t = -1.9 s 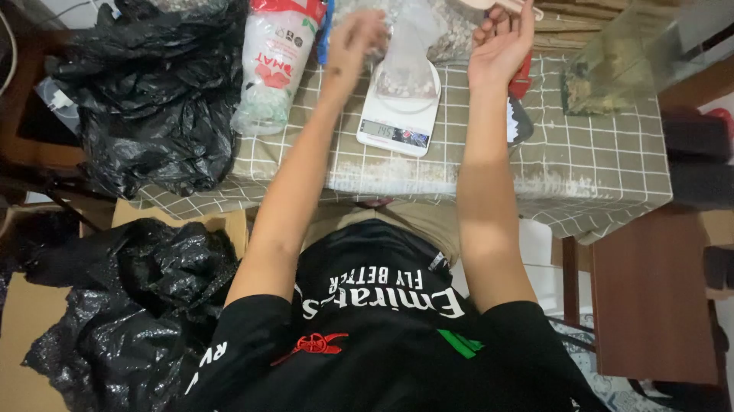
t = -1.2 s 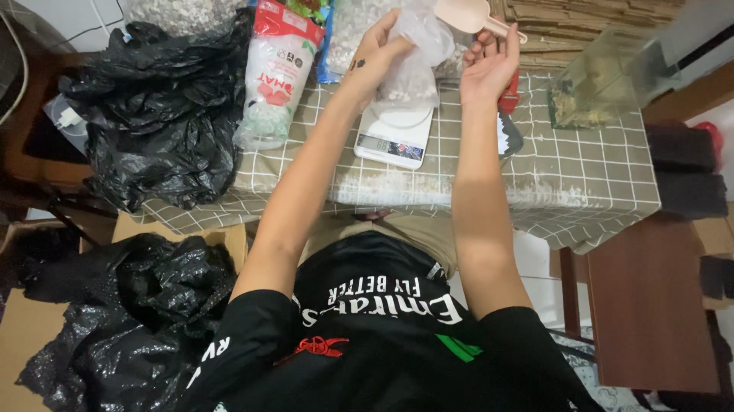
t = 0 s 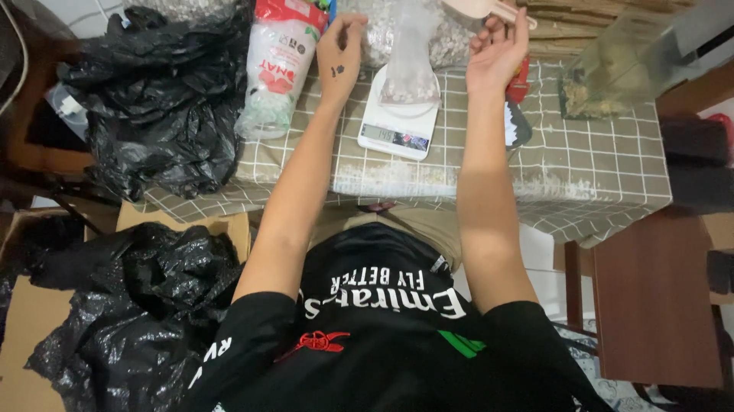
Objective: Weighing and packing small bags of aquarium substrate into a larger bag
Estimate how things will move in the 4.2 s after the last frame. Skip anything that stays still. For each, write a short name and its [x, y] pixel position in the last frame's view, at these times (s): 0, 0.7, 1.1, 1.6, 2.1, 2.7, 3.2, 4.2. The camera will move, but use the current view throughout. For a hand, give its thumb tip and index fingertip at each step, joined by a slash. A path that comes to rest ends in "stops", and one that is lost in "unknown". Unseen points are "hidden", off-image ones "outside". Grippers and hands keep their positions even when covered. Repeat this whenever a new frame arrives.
pale pink plastic scoop: [479, 6] outside outside outside outside outside outside outside
left hand: [351, 25]/[367, 23] [376, 40]/[379, 14] outside outside [382, 12]/outside [384, 26]/outside outside [380, 17]/[392, 3]
right hand: [522, 11]/[505, 10] [503, 3]/outside outside outside outside outside outside outside

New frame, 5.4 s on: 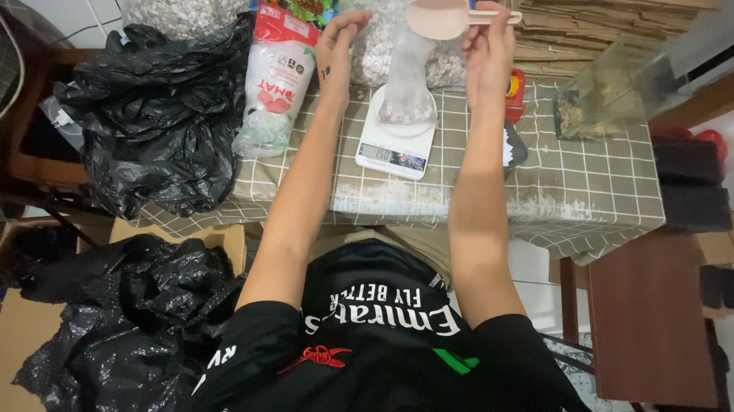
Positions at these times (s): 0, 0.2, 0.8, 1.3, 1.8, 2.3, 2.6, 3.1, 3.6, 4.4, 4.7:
pale pink plastic scoop: [447, 18] [473, 11] outside outside outside outside outside hidden hidden hidden hidden
left hand: [353, 26]/[364, 15] [353, 25]/[363, 16] [366, 2]/outside outside outside outside outside [315, 1]/outside [379, 82]/[388, 73] [403, 85]/[399, 69] [406, 69]/[402, 70]
right hand: [503, 14]/[480, 8] [511, 13]/[495, 14] outside outside outside outside outside [584, 47]/[552, 94] [413, 62]/[429, 33] [435, 55]/[446, 32] [434, 63]/[430, 68]

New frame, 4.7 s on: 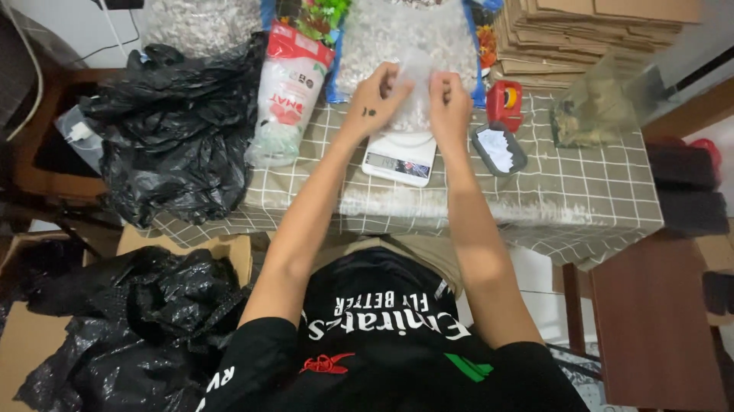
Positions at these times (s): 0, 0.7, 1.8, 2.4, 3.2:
small clear bag of substrate: [412, 97] [407, 65] [391, 80] [398, 82] [396, 92]
left hand: [408, 85]/[404, 85] [396, 80]/[392, 72] [377, 75]/[379, 67] [390, 76]/[394, 65] [389, 88]/[386, 75]
right hand: [434, 79]/[431, 84] [423, 58]/[438, 39] [409, 64]/[410, 55] [423, 57]/[421, 49] [417, 63]/[413, 71]

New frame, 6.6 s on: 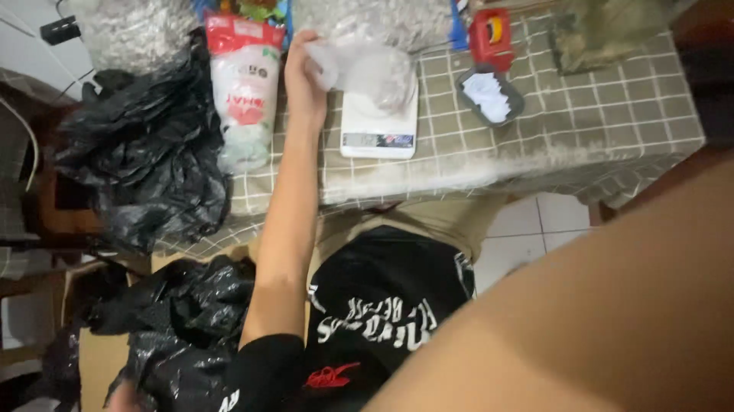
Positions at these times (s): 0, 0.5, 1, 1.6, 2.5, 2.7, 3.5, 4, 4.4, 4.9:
small clear bag of substrate: [373, 74] [408, 104] [377, 80] [358, 71] [366, 56] [361, 49] [360, 58] [367, 69] [364, 75] [386, 34]
left hand: [315, 56]/[314, 40] [358, 89]/[359, 77] [318, 51]/[318, 63] [316, 36]/[327, 27] [333, 44]/[331, 41] [314, 35]/[320, 39] [274, 32]/[305, 38] [325, 61]/[327, 32] [309, 44]/[305, 35] [285, 32]/[281, 15]

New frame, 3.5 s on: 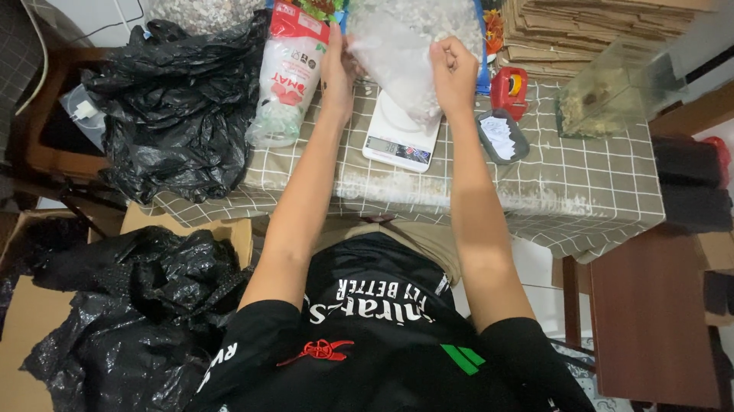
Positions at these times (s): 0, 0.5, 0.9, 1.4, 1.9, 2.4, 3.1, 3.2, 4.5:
small clear bag of substrate: [404, 76] [406, 87] [402, 91] [431, 62] [413, 65] [409, 70] [409, 72] [409, 71] [413, 66]
left hand: [336, 30]/[359, 44] [370, 70]/[381, 45] [361, 50]/[360, 42] [343, 34]/[341, 19] [380, 48]/[376, 37] [349, 36]/[357, 37] [362, 40]/[360, 22] [360, 40]/[361, 21] [365, 41]/[364, 39]
right hand: [433, 43]/[430, 59] [424, 54]/[424, 65] [412, 62]/[411, 70] [453, 38]/[448, 45] [440, 40]/[434, 39] [438, 41]/[431, 43] [433, 46]/[428, 48] [433, 46]/[429, 49] [442, 43]/[440, 42]

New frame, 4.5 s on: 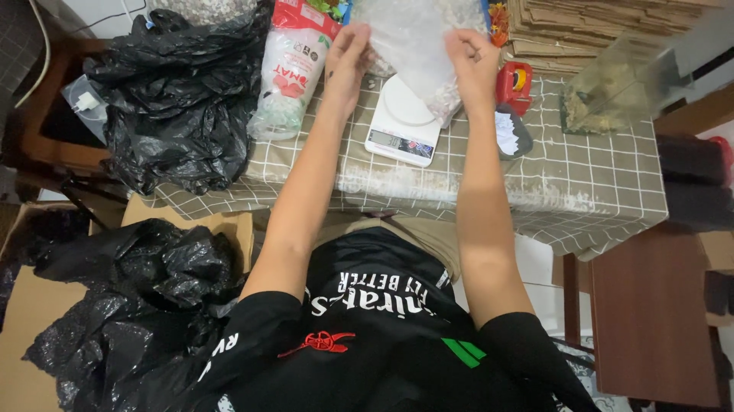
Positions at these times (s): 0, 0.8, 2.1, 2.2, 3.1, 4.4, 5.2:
small clear bag of substrate: [417, 59] [423, 54] [422, 42] [419, 42] [438, 42] [486, 45] [483, 46]
left hand: [369, 34]/[369, 31] [351, 26]/[354, 15] [392, 54]/[395, 53] [390, 53]/[393, 55] [394, 87]/[418, 51] [428, 114]/[421, 92] [430, 136]/[427, 92]
right hand: [448, 36]/[445, 35] [452, 38]/[447, 41] [427, 41]/[427, 37] [424, 44]/[423, 47] [440, 41]/[436, 42] [507, 32]/[508, 22] [503, 34]/[502, 24]

